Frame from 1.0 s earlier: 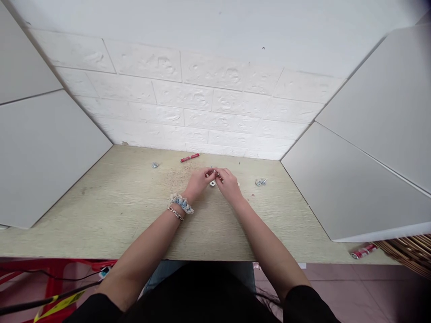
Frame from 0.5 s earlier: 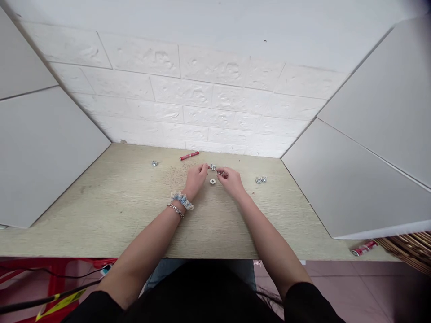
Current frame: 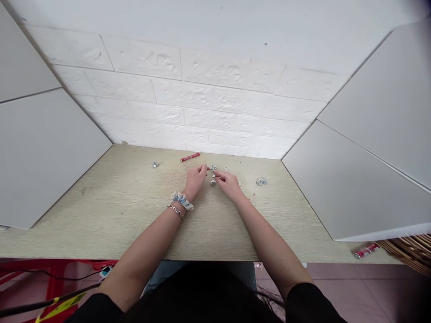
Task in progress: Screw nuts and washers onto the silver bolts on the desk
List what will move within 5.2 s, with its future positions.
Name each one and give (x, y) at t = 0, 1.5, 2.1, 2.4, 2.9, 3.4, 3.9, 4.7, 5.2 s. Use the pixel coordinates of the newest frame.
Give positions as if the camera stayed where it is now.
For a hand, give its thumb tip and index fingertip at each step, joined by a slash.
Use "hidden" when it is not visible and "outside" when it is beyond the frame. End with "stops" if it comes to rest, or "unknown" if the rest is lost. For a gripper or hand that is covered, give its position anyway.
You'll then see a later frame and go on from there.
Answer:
left hand: (205, 165)/(210, 171) (206, 165)/(210, 172) (209, 179)/(217, 177) (215, 183)/(221, 176) (214, 183)/(220, 177) (212, 181)/(217, 179) (214, 184)/(218, 178) (204, 173)/(206, 174) (207, 173)/(207, 170)
right hand: (217, 178)/(211, 172) (214, 181)/(210, 179) (213, 181)/(209, 180) (214, 181)/(209, 183) (213, 180)/(209, 181) (212, 181)/(211, 176) (218, 173)/(216, 172) (216, 178)/(213, 176) (215, 181)/(214, 181)

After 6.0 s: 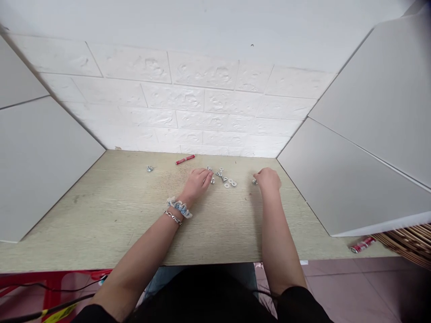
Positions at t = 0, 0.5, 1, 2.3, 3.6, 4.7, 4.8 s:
silver bolt with washers: (255, 181) (254, 180) (221, 166) (215, 174) stops
left hand: (212, 174)/(214, 177) (206, 172)/(210, 176) (216, 177)/(217, 166) (216, 177)/(218, 171) stops
right hand: (257, 176)/(259, 176) (259, 180)/(257, 178) (224, 166)/(223, 166) (217, 168)/(215, 180) (218, 167)/(213, 175) (218, 166)/(215, 175) (218, 166)/(217, 178)

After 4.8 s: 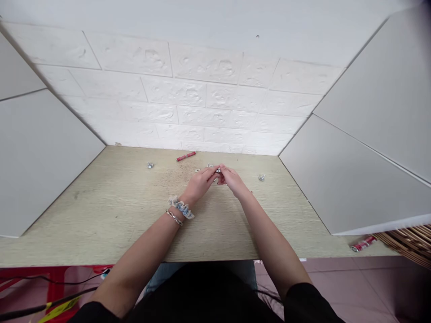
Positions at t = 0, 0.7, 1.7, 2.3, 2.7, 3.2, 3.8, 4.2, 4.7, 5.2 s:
right hand: (219, 163)/(218, 176) (220, 164)/(217, 171) (220, 173)/(223, 161) (218, 168)/(216, 173) (221, 164)/(218, 170) (222, 168)/(222, 162) (221, 170)/(222, 162) (221, 162)/(221, 179) (225, 162)/(221, 167) (221, 168)/(220, 165)

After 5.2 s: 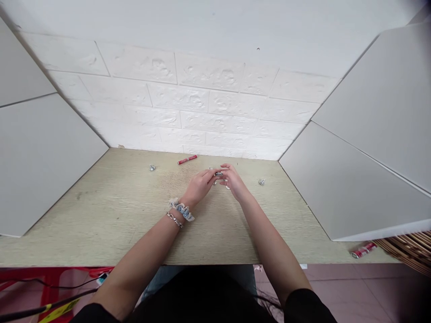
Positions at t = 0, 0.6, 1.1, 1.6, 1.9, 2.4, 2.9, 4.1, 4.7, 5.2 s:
right hand: (222, 171)/(221, 168) (224, 168)/(222, 170) (223, 172)/(223, 168) (221, 169)/(221, 179) (224, 166)/(221, 174) (222, 174)/(222, 169) (221, 166)/(223, 181) (220, 169)/(221, 177) (224, 165)/(224, 183) (220, 169)/(220, 176)

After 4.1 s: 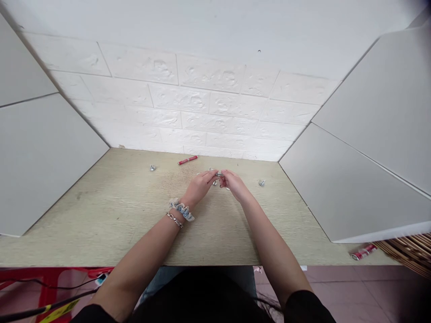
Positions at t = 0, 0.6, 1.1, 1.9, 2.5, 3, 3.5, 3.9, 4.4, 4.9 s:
silver bolt with washers: (218, 174) (222, 176) (219, 175) (218, 174) (220, 175) (218, 174) (218, 172) (221, 175) (218, 174) (211, 167)
left hand: (217, 178)/(219, 173) (219, 180)/(221, 174) (217, 179)/(219, 172) (217, 178)/(218, 171) (218, 179)/(220, 173) (217, 178)/(218, 171) (216, 177)/(217, 170) (218, 180)/(220, 173) (217, 178)/(219, 172) (212, 170)/(210, 164)
right hand: (221, 170)/(221, 177) (224, 166)/(225, 184) (221, 170)/(220, 177) (221, 178)/(221, 172) (224, 166)/(224, 179) (222, 170)/(222, 172) (221, 175)/(222, 169) (227, 164)/(224, 179) (222, 169)/(223, 175) (224, 178)/(222, 176)

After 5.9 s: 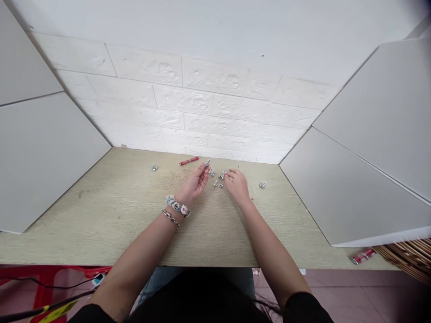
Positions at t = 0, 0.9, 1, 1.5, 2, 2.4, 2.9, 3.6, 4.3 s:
silver bolt with washers: (207, 165) (217, 176) stops
left hand: (204, 165)/(207, 166) (214, 175)/(217, 177) (214, 175)/(217, 176) (218, 177)/(220, 179) (221, 180)/(222, 179) (215, 176)/(218, 177) (215, 175)/(218, 177) (215, 175)/(217, 177) (220, 176)/(220, 181)
right hand: (226, 176)/(222, 176) (216, 178)/(214, 174) (216, 178)/(215, 174) (219, 174)/(219, 172) (219, 175)/(220, 172) (217, 177)/(217, 174) (218, 176)/(218, 172) (216, 178)/(216, 175) (214, 181)/(213, 178)

